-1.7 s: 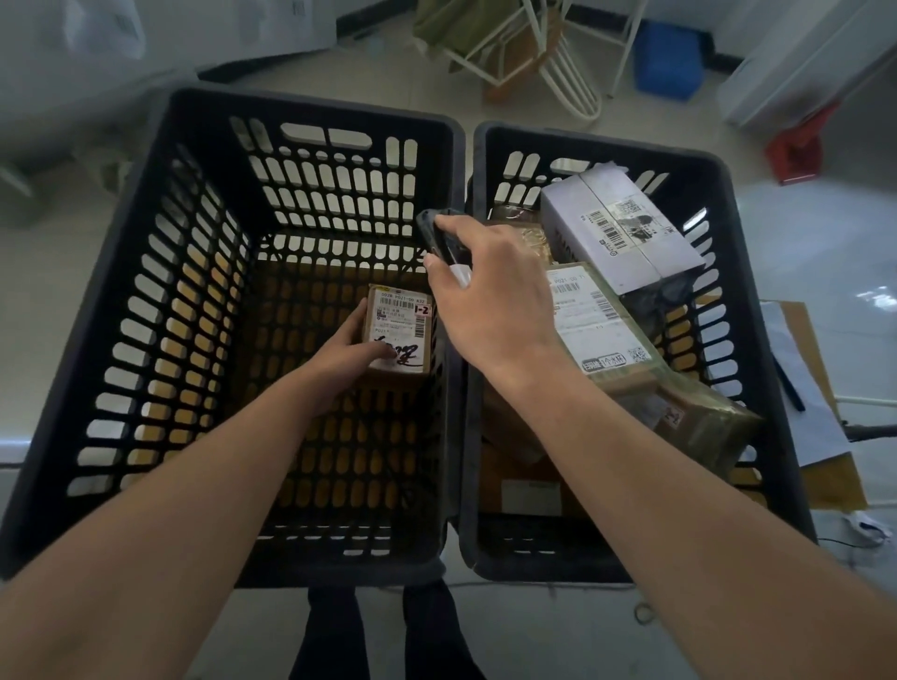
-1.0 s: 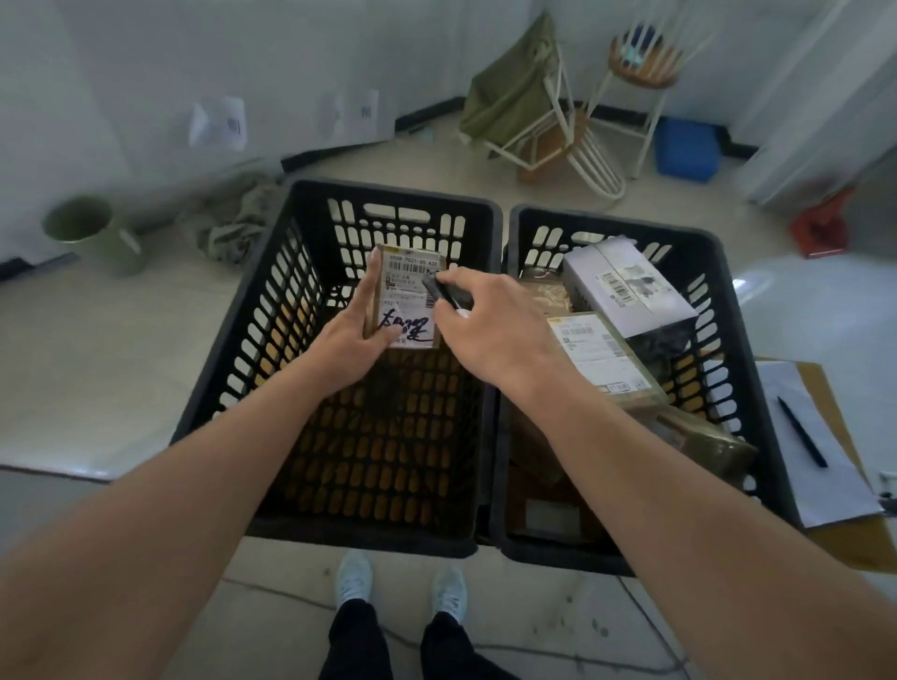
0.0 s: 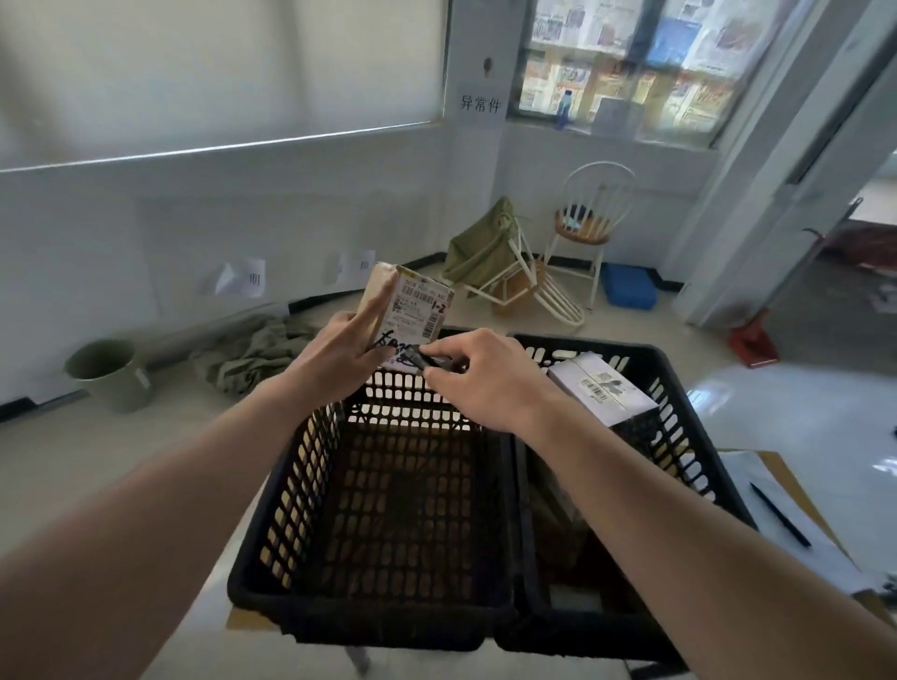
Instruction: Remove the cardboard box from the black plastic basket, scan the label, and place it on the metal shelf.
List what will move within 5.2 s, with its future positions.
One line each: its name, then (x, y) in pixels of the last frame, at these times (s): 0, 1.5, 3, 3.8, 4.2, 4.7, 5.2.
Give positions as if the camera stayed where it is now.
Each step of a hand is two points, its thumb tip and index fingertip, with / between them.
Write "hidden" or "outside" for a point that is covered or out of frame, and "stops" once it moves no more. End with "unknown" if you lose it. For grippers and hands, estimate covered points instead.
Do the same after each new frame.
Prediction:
small cardboard box with black handwriting: (408, 317) outside hidden hidden hidden hidden hidden
black handheld barcode scanner: (433, 360) (204, 397) hidden hidden hidden hidden hidden
right hand: (426, 361)/(422, 337) (214, 436)/(194, 318) unknown

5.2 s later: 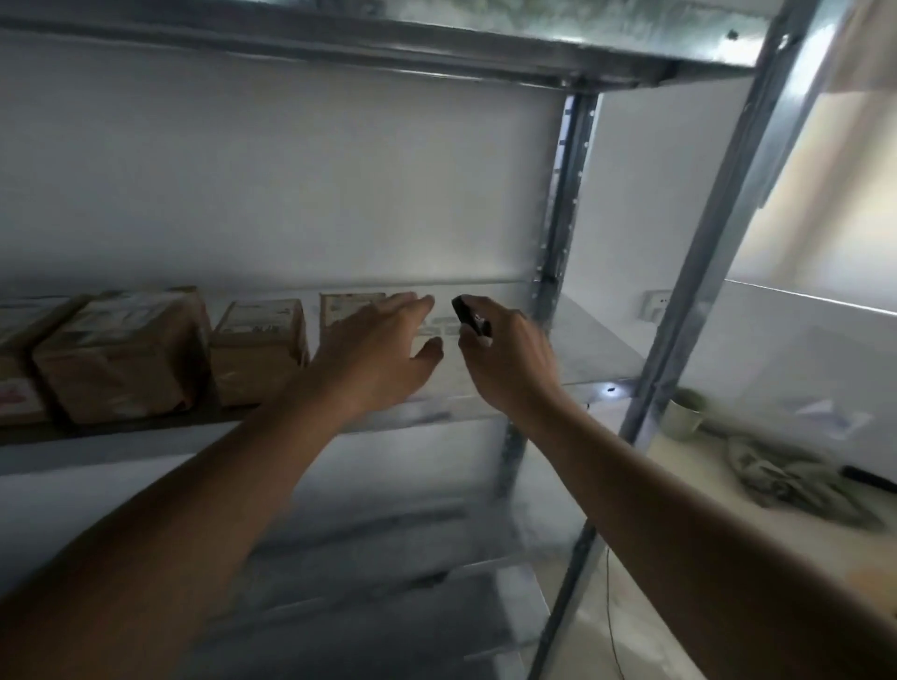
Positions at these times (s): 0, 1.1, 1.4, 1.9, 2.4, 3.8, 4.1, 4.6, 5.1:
black handheld barcode scanner: (471, 317) outside outside outside outside outside outside outside outside
left hand: (441, 337)/(431, 291) outside outside outside outside outside outside outside outside
right hand: (464, 322)/(460, 292) outside outside outside outside outside outside outside outside

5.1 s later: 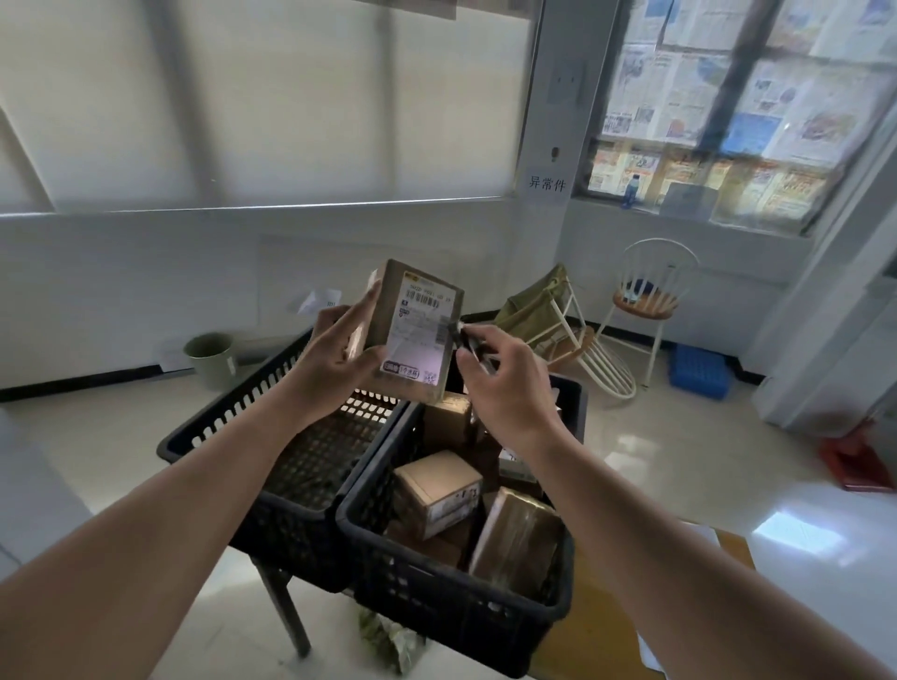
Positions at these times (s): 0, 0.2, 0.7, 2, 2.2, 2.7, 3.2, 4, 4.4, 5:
cardboard box with yellow-cornered white label: (412, 331) (384, 319) (266, 320) hidden hidden hidden hidden hidden hidden hidden
black handheld barcode scanner: (474, 348) (442, 314) (324, 310) hidden hidden hidden hidden hidden hidden hidden
left hand: (388, 344)/(377, 280) (350, 331)/(332, 264) (206, 343)/(184, 265) unknown
right hand: (461, 343)/(466, 318) (435, 318)/(452, 291) (317, 315)/(324, 269) unknown

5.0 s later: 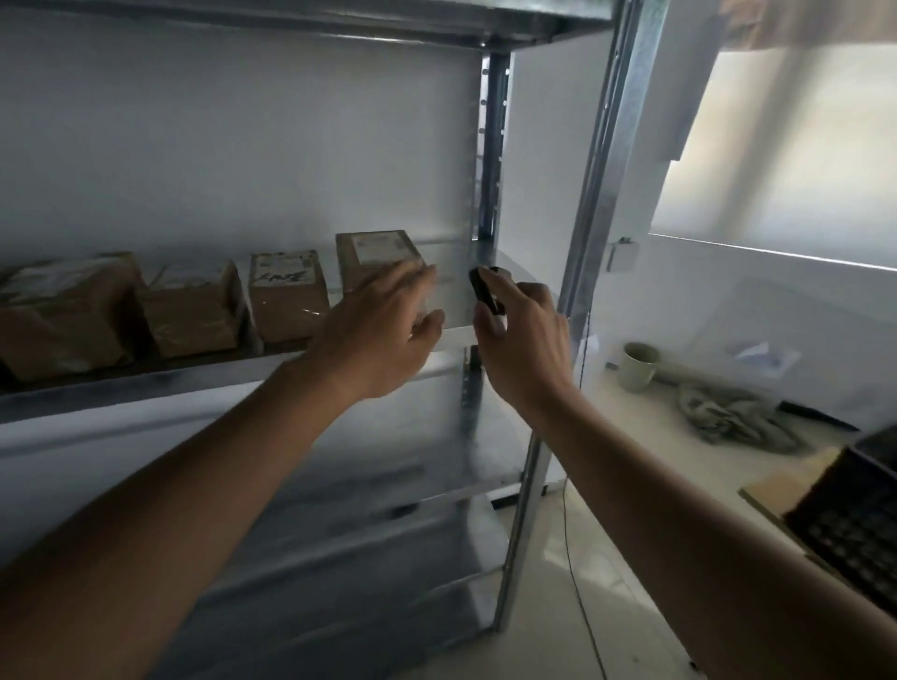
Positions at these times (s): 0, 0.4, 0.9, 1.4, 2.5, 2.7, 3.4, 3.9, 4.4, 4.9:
black handheld barcode scanner: (485, 290) (651, 402) outside outside outside outside outside outside outside outside
left hand: (437, 311)/(429, 266) (592, 404)/(586, 344) outside outside outside outside outside outside outside outside
right hand: (481, 305)/(486, 263) (641, 416)/(653, 363) outside outside outside outside outside outside outside outside

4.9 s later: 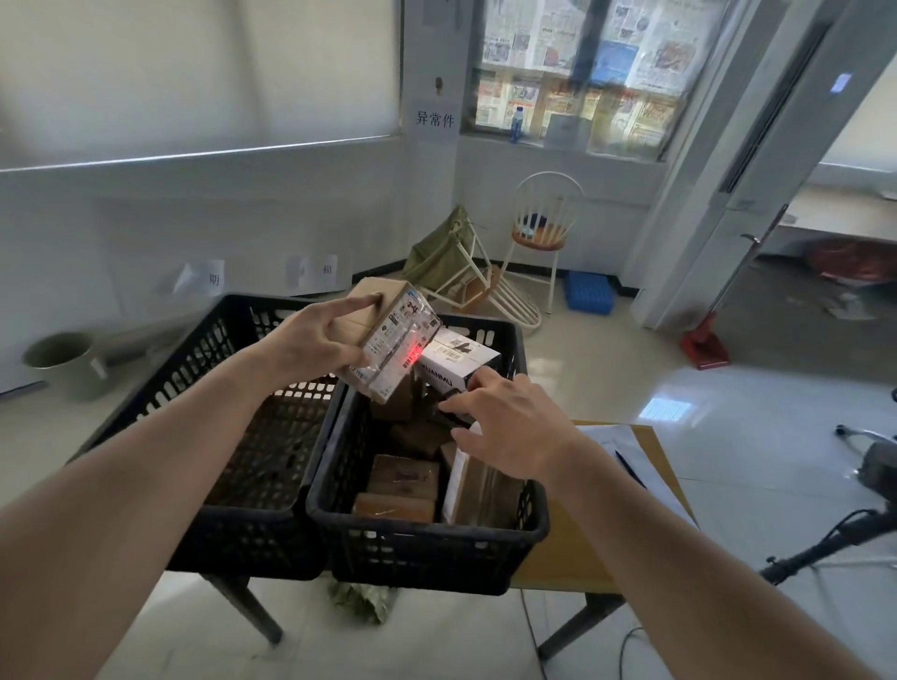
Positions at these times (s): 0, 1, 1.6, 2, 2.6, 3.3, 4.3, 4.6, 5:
small cardboard box with taped-over label: (385, 336) (309, 360) outside hidden hidden hidden hidden hidden hidden
black handheld barcode scanner: (455, 409) (382, 333) (67, 517) hidden hidden hidden hidden hidden hidden
left hand: (370, 360)/(383, 295) (293, 399)/(264, 300) outside unknown
right hand: (452, 423)/(436, 394) (373, 340)/(382, 312) (72, 565)/(47, 452) unknown

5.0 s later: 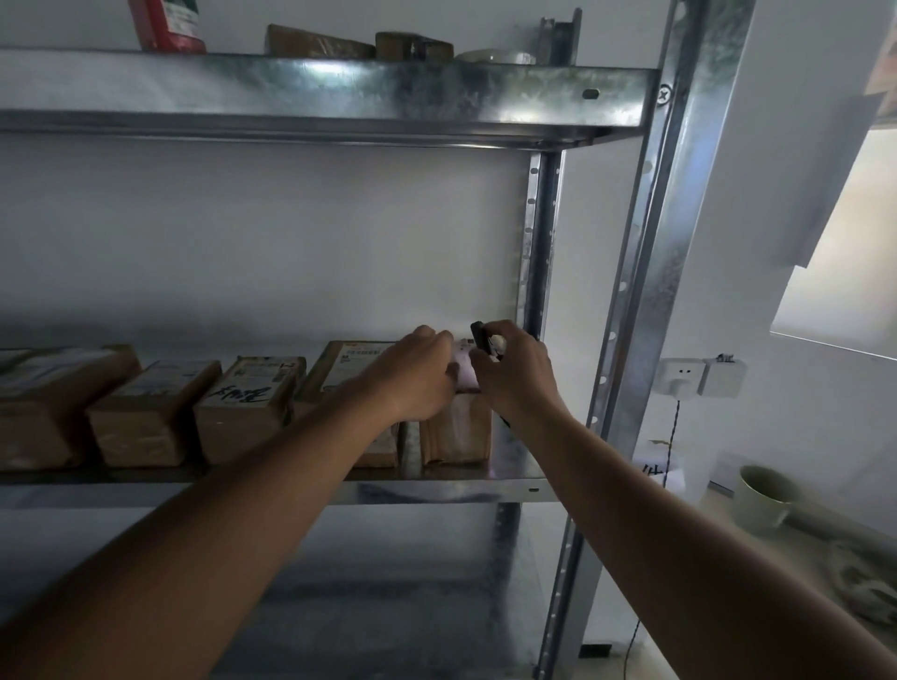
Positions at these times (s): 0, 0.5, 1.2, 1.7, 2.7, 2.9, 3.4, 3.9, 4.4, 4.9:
black handheld barcode scanner: (485, 342) (477, 350) outside hidden hidden hidden hidden hidden hidden hidden
left hand: (449, 368)/(448, 362) (441, 379)/(422, 335) outside/(623, 536) unknown
right hand: (473, 347)/(482, 320) (465, 358)/(477, 321) outside/(757, 648) unknown

